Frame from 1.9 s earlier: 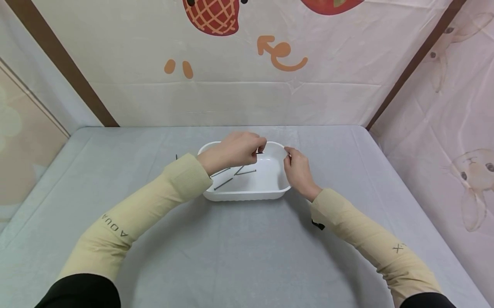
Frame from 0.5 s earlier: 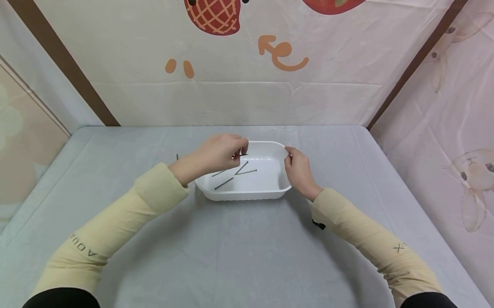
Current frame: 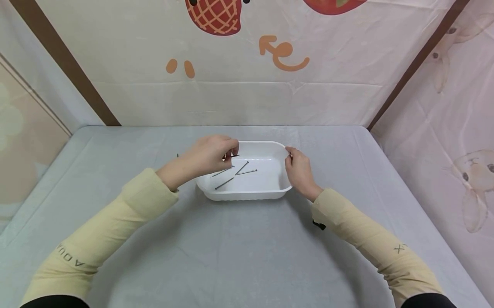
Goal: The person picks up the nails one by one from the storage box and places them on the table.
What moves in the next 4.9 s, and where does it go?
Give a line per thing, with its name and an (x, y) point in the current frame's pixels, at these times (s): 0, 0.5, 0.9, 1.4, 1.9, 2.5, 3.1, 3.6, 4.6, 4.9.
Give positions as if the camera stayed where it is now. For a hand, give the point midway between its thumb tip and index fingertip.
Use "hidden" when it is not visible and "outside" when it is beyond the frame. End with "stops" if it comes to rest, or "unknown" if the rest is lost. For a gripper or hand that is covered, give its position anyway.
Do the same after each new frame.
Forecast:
dark metal nail: (231, 157) (222, 157) (215, 160) (206, 160) (195, 163) (183, 165) (172, 167) (165, 169) (154, 178) (153, 181)
left hand: (219, 158) (211, 158) (204, 159) (195, 161) (186, 164) (173, 165) (162, 168) (156, 170) (147, 174) (147, 177)

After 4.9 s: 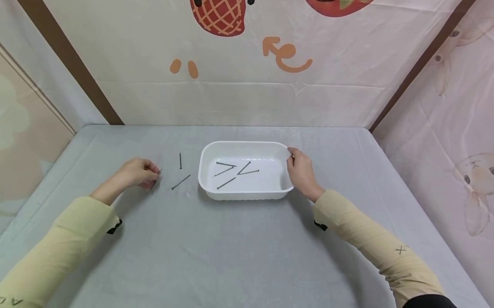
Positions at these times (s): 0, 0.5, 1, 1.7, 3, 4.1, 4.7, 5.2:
left hand: (150, 176) (149, 182) (150, 182) (158, 168) (178, 155) (197, 150) (209, 148) (218, 148)

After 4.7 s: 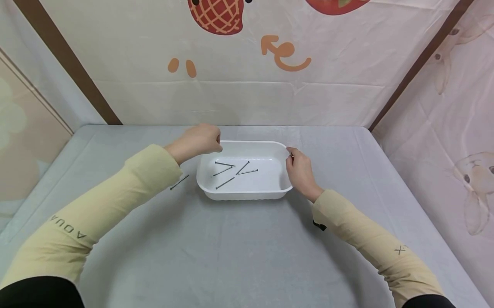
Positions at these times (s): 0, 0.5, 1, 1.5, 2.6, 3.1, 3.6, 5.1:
left hand: (207, 148) (217, 148) (225, 148) (233, 150) (246, 158) (248, 161) (247, 165) (242, 168)

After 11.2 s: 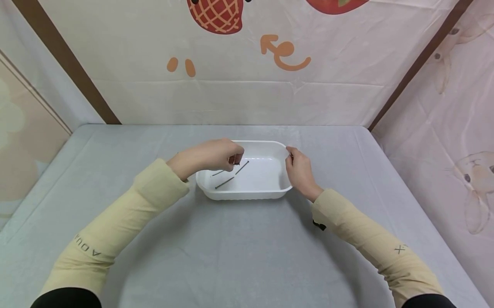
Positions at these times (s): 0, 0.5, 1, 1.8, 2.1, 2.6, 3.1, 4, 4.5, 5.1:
dark metal nail: (231, 163) (224, 161) (217, 160) (199, 160) (192, 163) (182, 167) (173, 176) (165, 188) (167, 197) (168, 201)
left hand: (222, 165) (214, 163) (208, 162) (192, 159) (185, 160) (177, 165) (169, 173) (162, 185) (163, 194) (163, 199)

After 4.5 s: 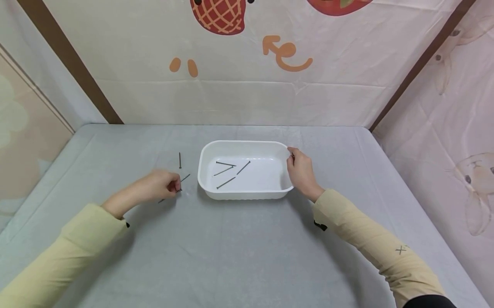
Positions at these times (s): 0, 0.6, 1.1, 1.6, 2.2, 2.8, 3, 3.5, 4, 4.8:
left hand: (166, 193) (166, 199) (169, 192) (182, 168) (193, 153) stops
right hand: (279, 152) (279, 152) (279, 152) (279, 152) (279, 152) (280, 152) (280, 152) (279, 152) (276, 151) (261, 147)

